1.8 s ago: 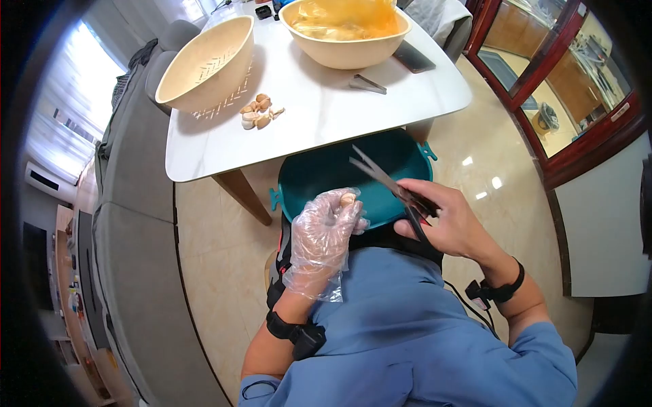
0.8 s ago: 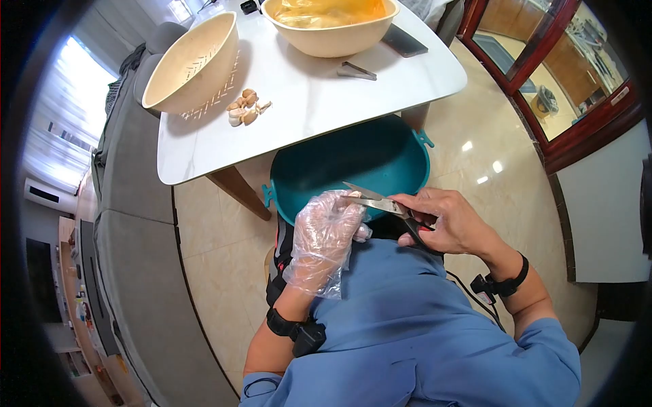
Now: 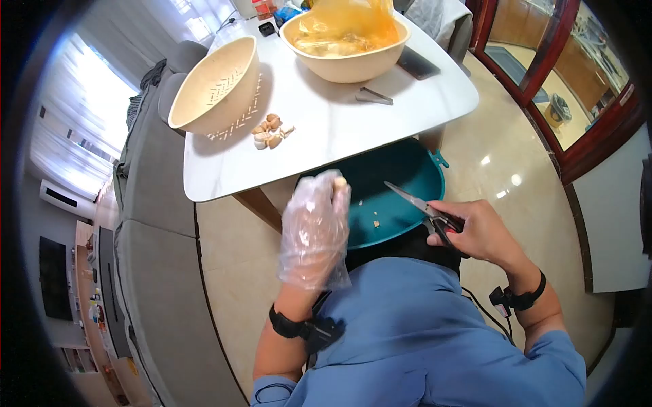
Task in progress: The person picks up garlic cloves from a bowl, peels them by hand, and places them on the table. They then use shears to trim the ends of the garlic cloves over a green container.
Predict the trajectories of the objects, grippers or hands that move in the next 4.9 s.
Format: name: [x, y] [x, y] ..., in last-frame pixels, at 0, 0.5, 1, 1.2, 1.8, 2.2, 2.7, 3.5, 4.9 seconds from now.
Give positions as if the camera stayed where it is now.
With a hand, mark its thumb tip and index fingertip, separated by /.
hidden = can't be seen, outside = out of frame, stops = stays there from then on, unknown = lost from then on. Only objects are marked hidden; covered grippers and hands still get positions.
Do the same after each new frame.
garlic clove: [340, 183] [329, 126] stops
garlic clove: [274, 140] [278, 141] [281, 141] [283, 141] [296, 141] [315, 132] stops
pale garlic clove: [285, 132] [285, 132] [285, 132] [285, 132] [285, 132] [285, 132] [285, 132] hidden [363, 199]
left hand: [346, 189]/[336, 181] [319, 131]/[316, 126] [284, 144]/[277, 141] [285, 146]/[279, 143] [298, 145]/[290, 138] [315, 139]/[306, 131] [243, 136]/[237, 130] [292, 134]/[282, 137] [364, 200]/[363, 195]
right hand: [431, 241]/[433, 206] [433, 235]/[434, 205] [420, 242]/[423, 206] [423, 239]/[428, 201] [421, 240]/[425, 203] [425, 239]/[429, 202] [428, 239]/[433, 202] [428, 241]/[433, 203] [423, 254]/[422, 211]

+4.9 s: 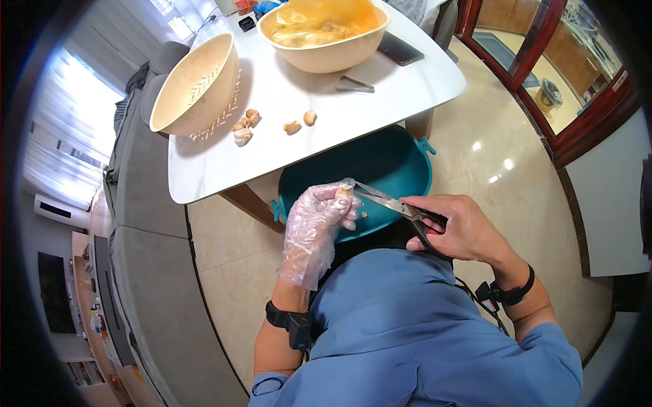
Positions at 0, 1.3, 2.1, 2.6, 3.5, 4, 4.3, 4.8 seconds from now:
scissors with red and black handles: [405, 211] [405, 225] [403, 230] [408, 209] [362, 167] [352, 177] [371, 162] [398, 208]
pale garlic clove: [344, 192] [364, 206] [366, 217] [356, 207] [360, 197] [357, 196] [350, 194] [344, 194]
left hand: [346, 194]/[346, 188] [362, 213]/[362, 221] [364, 218]/[361, 226] [360, 210]/[360, 212] [360, 205]/[360, 194] [362, 207]/[360, 209] [348, 200]/[351, 200] [341, 197]/[349, 197]
right hand: [410, 247]/[407, 202] [407, 257]/[401, 219] [402, 261]/[400, 227] [405, 241]/[409, 206] [365, 198]/[364, 162] [371, 200]/[352, 165] [372, 201]/[370, 157] [407, 244]/[397, 200]

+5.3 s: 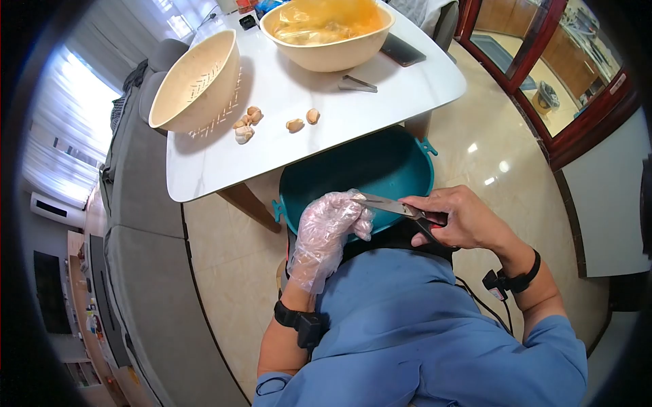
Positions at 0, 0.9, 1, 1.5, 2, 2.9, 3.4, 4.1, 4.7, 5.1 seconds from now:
scissors with red and black handles: [410, 211] [410, 188] [409, 190] [397, 208] [396, 234] [401, 234] [475, 171] [430, 46] [418, 50] [414, 51]
teal plastic basin: [357, 180] [357, 180] [357, 180] [357, 180] [357, 180] [354, 193] [340, 202] [323, 211] [328, 214] [332, 210]
pale garlic clove: [358, 198] [285, 152] [278, 126] [287, 109] [277, 114] stops
left hand: [355, 203]/[361, 201] [288, 152]/[285, 161] [278, 126]/[269, 131] [288, 109]/[282, 114] [260, 164]/[253, 182] [292, 213]/[290, 225] [272, 210]/[266, 219] [262, 237]/[259, 236] [268, 239]/[262, 248] [272, 232]/[268, 241]
right hand: [414, 245]/[404, 203] [429, 209]/[415, 179] [430, 210]/[411, 177] [421, 220]/[399, 196] [416, 247]/[398, 223] [420, 242]/[402, 217] [461, 187]/[473, 156] [433, 53]/[436, 45] [421, 53]/[424, 49] [414, 55]/[419, 56]

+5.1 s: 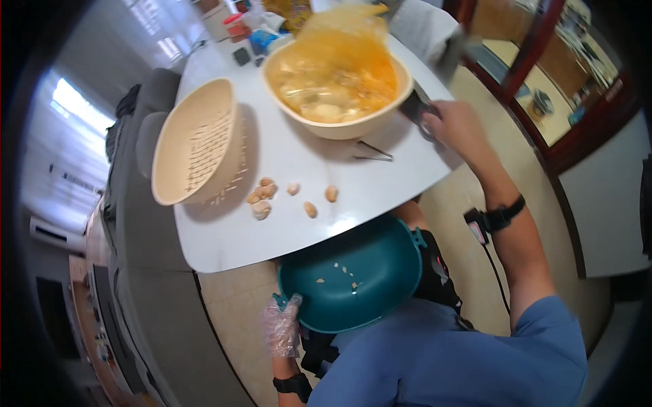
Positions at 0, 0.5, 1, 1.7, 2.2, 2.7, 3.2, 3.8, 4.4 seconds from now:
teal plastic basin: [350, 276] [352, 271] [344, 271] [356, 276] [357, 267] [358, 261] [363, 269] [359, 262] [372, 274]
gray padded dining chair: [146, 140] [146, 140] [146, 140] [146, 140] [146, 140] [146, 140] [146, 140] [146, 140] [155, 151]
left hand: [296, 296]/[292, 303] [300, 296]/[299, 303] [297, 305]/[296, 304] [305, 309]/[302, 298] [308, 303]/[308, 306] [292, 305]/[298, 309] [227, 316]/[238, 318] [158, 216]/[163, 224] [154, 176]/[156, 172]
right hand: [428, 116]/[431, 113] [423, 218]/[425, 203] [401, 259]/[410, 223] [425, 253]/[421, 233] [418, 265]/[417, 251] [418, 252]/[417, 240] [404, 257]/[402, 243] [400, 242]/[400, 232] [396, 236]/[397, 223]

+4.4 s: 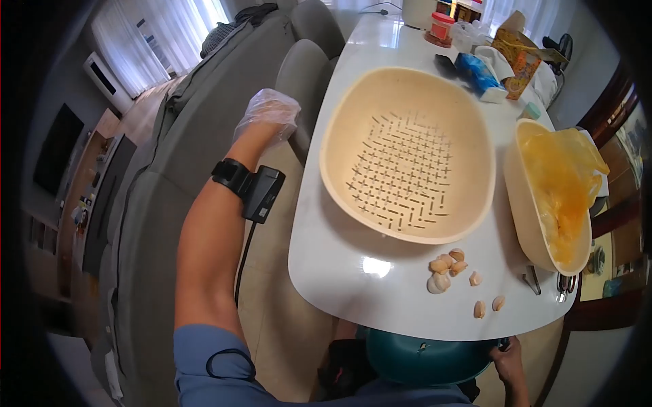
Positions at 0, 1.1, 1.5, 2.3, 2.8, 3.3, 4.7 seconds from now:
teal plastic basin: [428, 354] [405, 344] [388, 345] [276, 326] [236, 341] [241, 362] [256, 361]
gray padded dining chair: [304, 92] [220, 225] [201, 284] [193, 375] [184, 372] [192, 384] outside
left hand: [283, 120]/[286, 116] [138, 218]/[125, 220] [129, 305]/[114, 308] [166, 404]/[162, 401] outside outside [229, 380]/[216, 378]
right hand: [489, 348]/[492, 335] [467, 343]/[470, 323] [449, 349]/[447, 331] [338, 333]/[342, 326] [278, 332]/[287, 326] [272, 350]/[282, 345] [482, 353]/[483, 355]

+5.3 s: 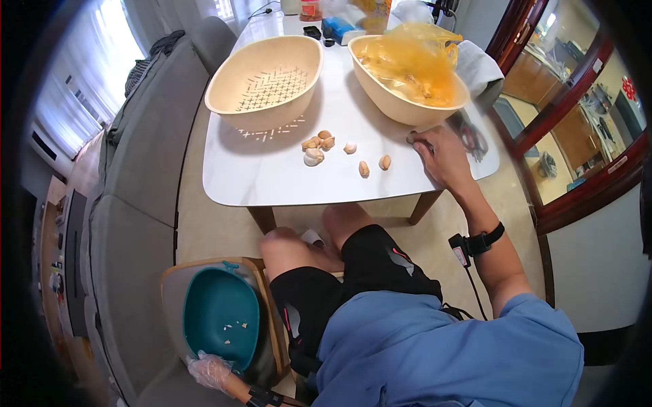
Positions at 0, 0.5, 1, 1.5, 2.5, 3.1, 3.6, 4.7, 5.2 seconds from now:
garlic piece with stem: hidden hidden hidden hidden [426, 71] [319, 170] [228, 300] [211, 321] [225, 321]
left hand: [197, 355]/[188, 357] [206, 316]/[207, 314] [220, 300]/[226, 300] [252, 269]/[258, 272] [267, 274]/[273, 274] [286, 195]/[324, 201] [220, 295]/[220, 285] [213, 319]/[203, 313] [229, 320]/[222, 314]
right hand: [417, 146]/[418, 142] [417, 154]/[417, 138] [424, 83]/[417, 79] [427, 104]/[423, 104] [427, 58]/[416, 53] [328, 155]/[312, 155] [233, 298]/[227, 292] [229, 304]/[228, 301] [222, 318]/[222, 314]

